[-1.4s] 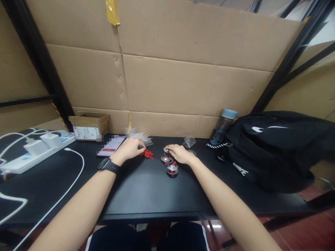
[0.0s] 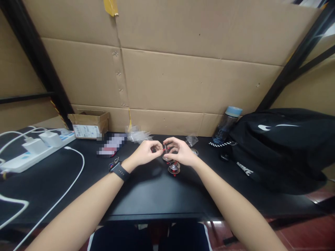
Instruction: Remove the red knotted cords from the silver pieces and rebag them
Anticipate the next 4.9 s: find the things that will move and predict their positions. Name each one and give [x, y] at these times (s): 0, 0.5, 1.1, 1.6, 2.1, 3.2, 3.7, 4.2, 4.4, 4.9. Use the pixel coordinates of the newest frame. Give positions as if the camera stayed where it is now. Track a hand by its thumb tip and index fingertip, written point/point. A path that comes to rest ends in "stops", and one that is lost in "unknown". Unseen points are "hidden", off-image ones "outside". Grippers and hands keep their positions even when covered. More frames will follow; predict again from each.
silver disc: [165, 149] [196, 146] [193, 147] hidden hidden hidden hidden hidden hidden hidden
silver disc: [167, 158] [167, 158] [168, 157] [167, 150] [168, 148] hidden hidden hidden hidden hidden
silver disc: [170, 161] [170, 161] [170, 161] [170, 161] [170, 161] [170, 161] [167, 154] [163, 152] [161, 154] [167, 151]
left hand: [162, 151]/[162, 153] [149, 151]/[149, 152] [164, 158]/[172, 155] [164, 150]/[167, 147] [163, 151]/[161, 142] [154, 152]/[158, 152] [164, 153]/[165, 154] [159, 150]/[157, 152] [160, 150]/[159, 152] [161, 147]/[160, 149]
right hand: [165, 157]/[164, 143] [194, 156]/[193, 147] [191, 154]/[189, 147] [166, 156]/[167, 152] [167, 154]/[167, 145] [179, 157]/[175, 152] [168, 153]/[165, 154] [178, 144]/[177, 147] [177, 149]/[175, 145] [174, 154]/[173, 154]

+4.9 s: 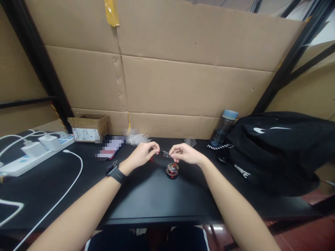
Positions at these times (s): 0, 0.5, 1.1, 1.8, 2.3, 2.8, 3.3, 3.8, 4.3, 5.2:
stack of silver discs: [193, 155] [193, 155] [193, 155] [193, 155] [193, 155] [193, 155] [193, 155] [193, 155] [188, 156] [178, 155]
silver disc: [165, 154] [164, 154] [186, 147] [191, 154] hidden hidden hidden hidden hidden hidden
silver disc: [173, 168] [173, 168] [173, 168] [173, 168] [170, 162] [163, 152] [181, 150] [192, 153] hidden hidden
silver disc: [172, 173] [172, 173] [172, 173] [172, 173] [172, 173] [172, 173] [172, 173] [172, 173] [169, 178] [166, 152]
left hand: [159, 150]/[158, 152] [162, 150]/[162, 151] [149, 158]/[150, 159] [154, 160]/[154, 163] [158, 160]/[158, 162] [161, 153]/[162, 153] [148, 156]/[150, 158] [165, 166]/[170, 166] [170, 177]/[169, 179] [162, 153]/[162, 154]
right hand: [171, 157]/[171, 156] [161, 165]/[159, 154] [185, 142]/[187, 149] [191, 149]/[194, 151] [172, 160]/[173, 161] [165, 151]/[166, 153] [180, 156]/[180, 150] [193, 160]/[189, 153] [188, 163]/[184, 155] [161, 161]/[161, 149]

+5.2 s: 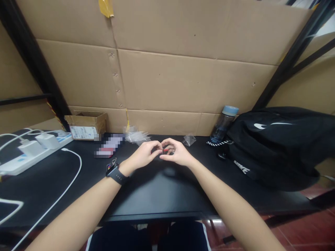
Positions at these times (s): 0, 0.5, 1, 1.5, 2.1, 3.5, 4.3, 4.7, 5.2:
stack of silver discs: [179, 152] [174, 152] [173, 150] [173, 148] stops
silver disc: [165, 149] [178, 147] [173, 148] [173, 146] [173, 146] hidden hidden [172, 144] [171, 141]
left hand: [161, 150]/[162, 151] [150, 153]/[150, 152] [159, 158]/[160, 150] [159, 159]/[158, 142] [153, 168]/[148, 150] [158, 151]/[159, 144] [156, 156]/[156, 156] [153, 148]/[156, 148] [157, 148]/[158, 148]
right hand: [161, 158]/[161, 146] [175, 153]/[175, 147] [174, 155]/[172, 146] [174, 154]/[176, 141] [174, 165]/[180, 149] [166, 150]/[170, 140] [171, 147]/[174, 146] [171, 145]/[174, 142] [169, 144]/[169, 140]

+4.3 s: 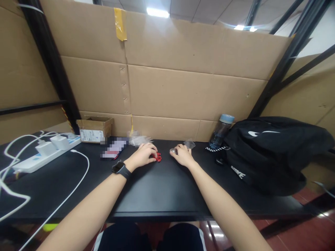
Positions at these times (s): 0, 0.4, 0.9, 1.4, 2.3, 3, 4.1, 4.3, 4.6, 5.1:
silver disc: hidden [172, 148] [171, 146] [164, 148] [163, 148] [164, 149] [167, 157] [171, 168] stops
red knotted cord: hidden hidden [158, 152] [160, 148] [161, 148] [160, 148] [170, 156] [172, 165] stops
left hand: [157, 160]/[157, 159] [155, 152]/[158, 152] [159, 151]/[159, 152] [161, 147]/[162, 149] [161, 149]/[162, 149] [162, 149]/[162, 150] [152, 147]/[154, 147] [149, 149]/[150, 149] [152, 154]/[153, 153] [158, 158]/[160, 157]
right hand: [171, 152]/[174, 151] [171, 149]/[174, 147] [169, 149]/[169, 144] [163, 155]/[163, 145] [163, 155]/[163, 144] [162, 154]/[165, 147] [172, 155]/[172, 157] [174, 163]/[173, 165] [174, 156]/[172, 153] [173, 154]/[171, 147]

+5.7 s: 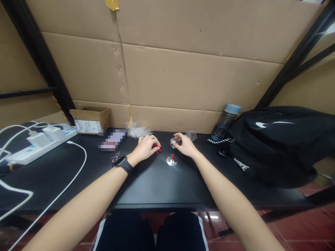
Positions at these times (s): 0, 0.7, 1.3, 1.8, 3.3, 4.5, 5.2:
silver disc: [174, 142] [166, 140] [163, 139] [164, 139] [165, 141] [166, 153] [162, 162]
red knotted cord: hidden [160, 141] [161, 140] [163, 141] [163, 142] [164, 151] [162, 158]
left hand: [159, 147]/[159, 148] [161, 140]/[161, 141] [161, 141]/[162, 142] [162, 141]/[162, 143] [162, 141]/[163, 143] [166, 154]/[165, 153] [164, 159]/[163, 159]
right hand: [174, 144]/[174, 136] [166, 146]/[167, 136] [164, 146]/[167, 136] [165, 146]/[168, 136] [166, 142]/[164, 143] [166, 151]/[167, 152] [190, 139]/[193, 135]

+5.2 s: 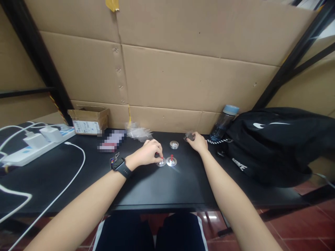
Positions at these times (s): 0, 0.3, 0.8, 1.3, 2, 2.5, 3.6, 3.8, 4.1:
silver disc: [172, 162] [172, 162] [172, 162] [172, 162] [170, 161] [172, 147] [165, 144] [165, 142] [172, 142]
silver disc: [161, 162] [161, 163] [161, 162] [154, 160] [157, 149] [161, 146] [163, 144] [163, 142] [171, 142]
red knotted cord: [172, 158] [172, 158] [172, 158] [172, 158] [171, 157] [173, 145] [170, 143] [170, 142] [178, 141]
red knotted cord: [162, 159] [162, 159] [160, 158] [155, 156] [154, 145] [156, 142] [158, 141] [158, 142] hidden
small clear plastic bag: [189, 137] [189, 136] [184, 135] [167, 146] [167, 149] stops
left hand: [164, 160]/[162, 160] [163, 160]/[162, 160] [162, 159]/[160, 159] [157, 158]/[155, 158] [157, 146]/[156, 148] [157, 142]/[157, 144] [161, 141]/[161, 142] [162, 141]/[161, 141] [161, 156]/[162, 155]
right hand: [189, 139]/[192, 136] [188, 138]/[194, 134] [187, 134]/[188, 129] [172, 145]/[171, 136] [171, 160]/[170, 159] [170, 146]/[170, 147] [167, 141]/[166, 136] [164, 148]/[163, 137] [172, 148]/[169, 137]

